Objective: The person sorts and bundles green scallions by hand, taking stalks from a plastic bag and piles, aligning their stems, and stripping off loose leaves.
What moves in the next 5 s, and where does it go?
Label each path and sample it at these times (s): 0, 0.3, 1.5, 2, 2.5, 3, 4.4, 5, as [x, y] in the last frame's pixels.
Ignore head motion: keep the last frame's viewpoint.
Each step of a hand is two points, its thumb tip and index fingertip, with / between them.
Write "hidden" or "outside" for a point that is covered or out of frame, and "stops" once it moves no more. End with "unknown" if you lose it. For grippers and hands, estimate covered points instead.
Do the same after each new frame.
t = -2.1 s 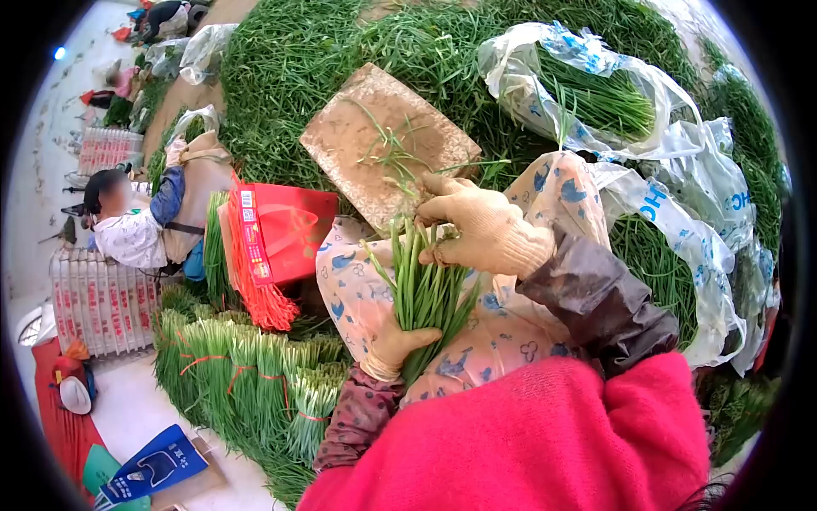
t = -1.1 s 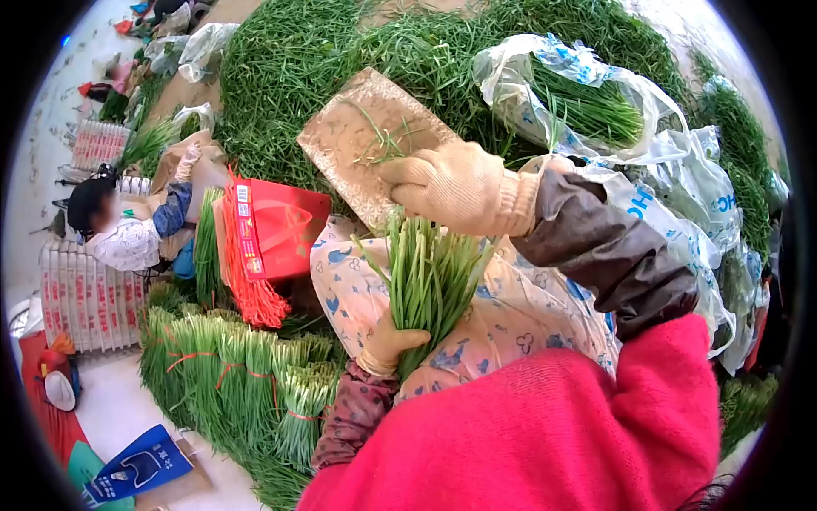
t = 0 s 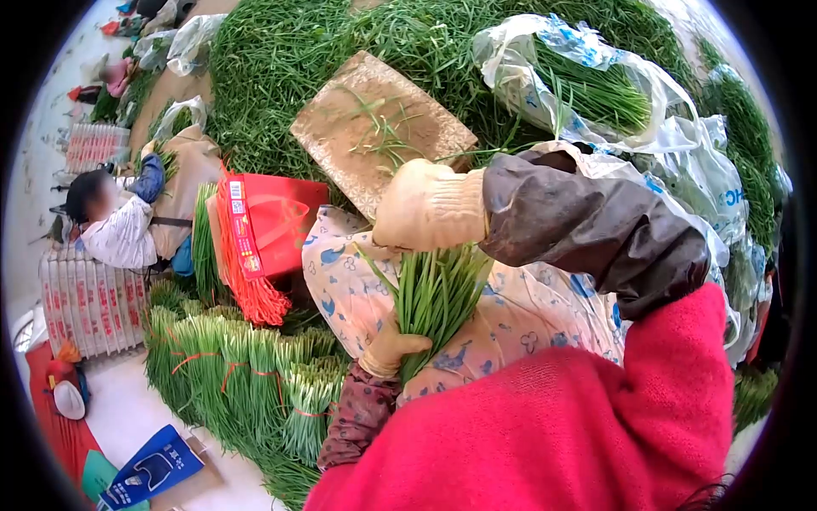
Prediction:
left hand: [431, 345]/[436, 295] [425, 351]/[431, 302] [411, 334]/[425, 305] [411, 337]/[420, 306] [416, 334]/[426, 299] [425, 338]/[426, 297] [398, 318]/[426, 289] [392, 300]/[425, 295]
right hand: [417, 240]/[409, 235] [392, 121]/[381, 110] [460, 255]/[463, 249] [458, 67]/[468, 41] [466, 270]/[455, 251] [482, 198]/[486, 191] [469, 306]/[445, 191] [491, 288]/[455, 184]

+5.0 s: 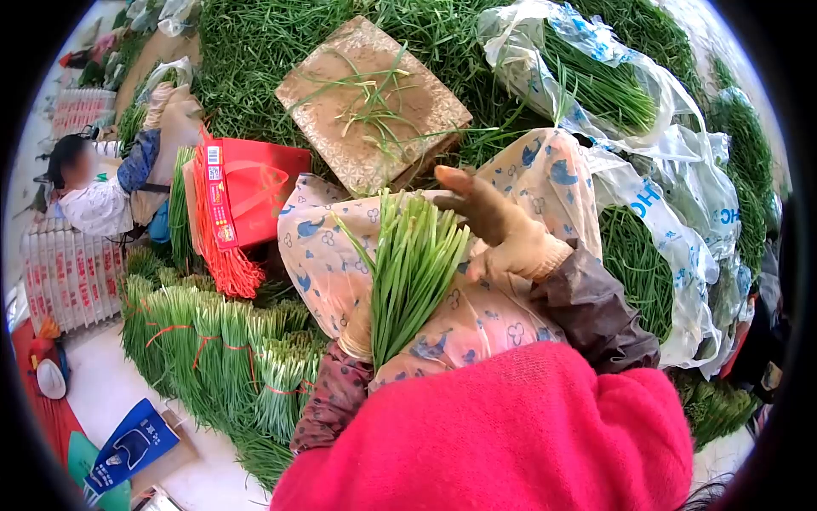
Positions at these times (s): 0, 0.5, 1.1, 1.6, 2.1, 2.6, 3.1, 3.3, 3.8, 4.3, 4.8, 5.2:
bunch of green scallions: [411, 275] [410, 278] [404, 279] [421, 265] [423, 266] outside [225, 79] [352, 112] [307, 138] [262, 235] [277, 260] [273, 288]
left hand: [369, 282]/[404, 278] [408, 279]/[429, 284] [374, 254]/[360, 234] [399, 240]/[397, 225] [388, 234]/[384, 227] [343, 227]/[336, 210] [409, 253]/[396, 213] [393, 269]/[384, 232] [418, 192]/[268, 93] [221, 219]/[194, 192] [238, 252]/[206, 229] [250, 287]/[225, 237]
right hand: [479, 284]/[448, 165] [435, 273]/[408, 161] [400, 250]/[394, 181] [415, 245]/[398, 185] [410, 236]/[400, 199] unknown

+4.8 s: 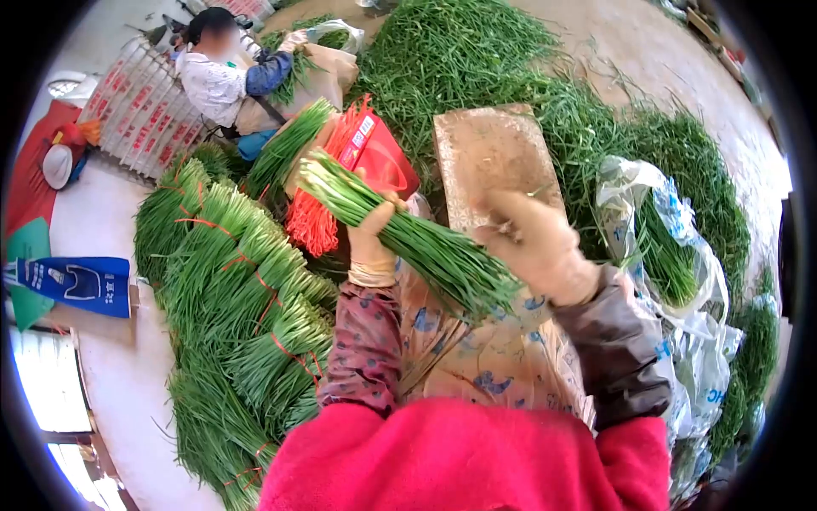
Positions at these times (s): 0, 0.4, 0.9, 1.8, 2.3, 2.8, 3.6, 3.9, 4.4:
bunch of green scallions: [408, 236] [407, 252] [447, 264] [454, 265] [461, 270] [470, 276] [510, 203] [574, 169] [511, 187]
left hand: [390, 207]/[362, 171] [388, 237]/[380, 189] [437, 269]/[445, 227] [456, 287]/[470, 264] [457, 292]/[472, 273] [467, 280]/[490, 265] [466, 189]/[492, 176] [499, 188]/[525, 178] [510, 183]/[524, 187]
right hand: [482, 234]/[481, 202] [430, 234]/[433, 216] [408, 200]/[418, 191] [457, 181]/[449, 166] [614, 4]/outside [424, 209]/[417, 197] [521, 214]/[499, 170] [510, 192]/[507, 181] [511, 204]/[505, 176]

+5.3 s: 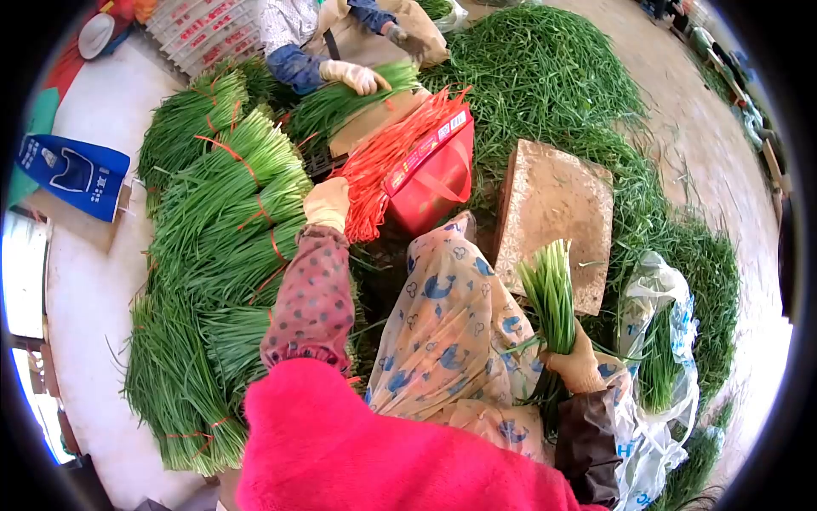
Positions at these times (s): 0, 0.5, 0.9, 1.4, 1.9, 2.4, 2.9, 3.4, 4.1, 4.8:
bunch of green scallions: [557, 319] [675, 291] [700, 259] [665, 293] [584, 241] [600, 261] stops
red tie string: [342, 204] [294, 145] [558, 199] [593, 205] [605, 209] [630, 219] hidden hidden hidden hidden
left hand: [346, 185]/[343, 183] [299, 149]/[300, 142] [545, 162]/[551, 155] [581, 190]/[586, 181] [501, 225]/[497, 217] [523, 232]/[522, 220] [635, 351]/[641, 367] [656, 370]/[656, 369] [648, 393]/[673, 385] [669, 374]/[673, 366]
right hand: [544, 356]/[554, 320] [659, 316]/[690, 277] [696, 300]/[726, 263] [671, 322]/[693, 284] [581, 224]/[584, 207] [637, 293]/[653, 261] [647, 404]/[672, 382] [653, 399]/[671, 383] [658, 406]/[664, 398] [668, 382]/[680, 379]

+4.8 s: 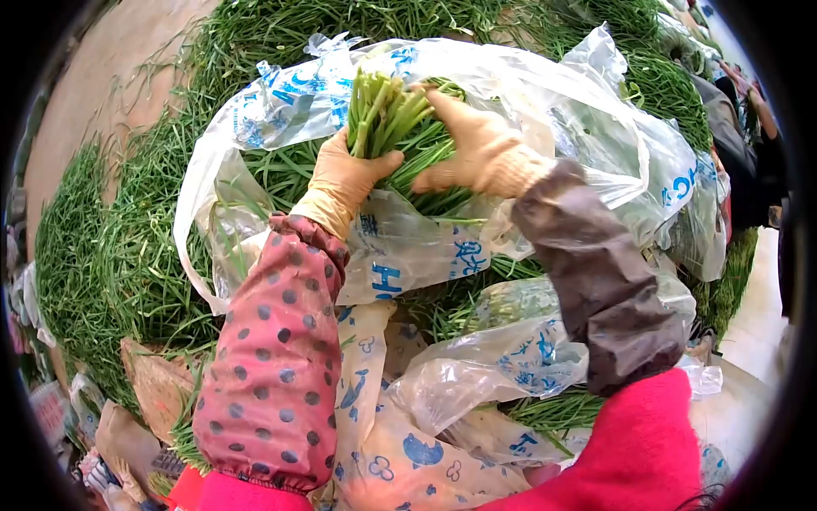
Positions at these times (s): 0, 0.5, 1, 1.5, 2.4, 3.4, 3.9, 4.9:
bunch of green scallions: [380, 134] [316, 170] [334, 262] hidden outside outside outside outside
left hand: [401, 155]/[387, 128] [371, 342]/[387, 292] outside/[467, 433] unknown
right hand: [417, 183]/[424, 105] [285, 156]/[283, 142] [325, 243]/[316, 195] unknown

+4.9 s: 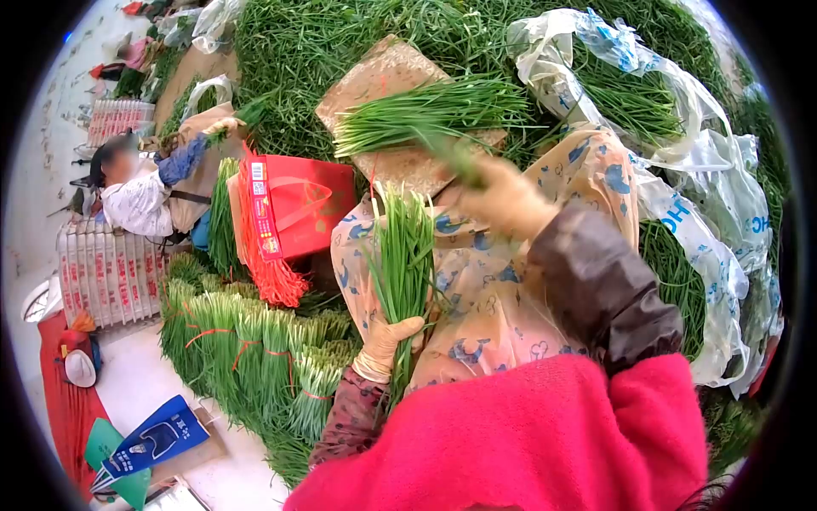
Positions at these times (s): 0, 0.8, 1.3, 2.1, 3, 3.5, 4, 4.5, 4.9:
bunch of green scallions: [403, 287] [385, 306] [398, 297] [397, 278] [343, 259] [329, 259] [353, 259] [365, 254] [388, 251]
left hand: [422, 321]/[412, 288] [397, 363]/[412, 332] [417, 345]/[414, 306] [414, 301]/[388, 260] [366, 282]/[353, 259] [358, 300]/[356, 271] [374, 313]/[371, 280] [386, 314]/[389, 278] [404, 313]/[410, 280]
right hand: [447, 196]/[447, 165] [521, 187]/[524, 169] [431, 236]/[433, 224] [437, 359]/[434, 363] [449, 308]/[439, 311] [436, 183]/[432, 169] [403, 194]/[389, 113] [401, 211]/[392, 168] [429, 183]/[416, 154]

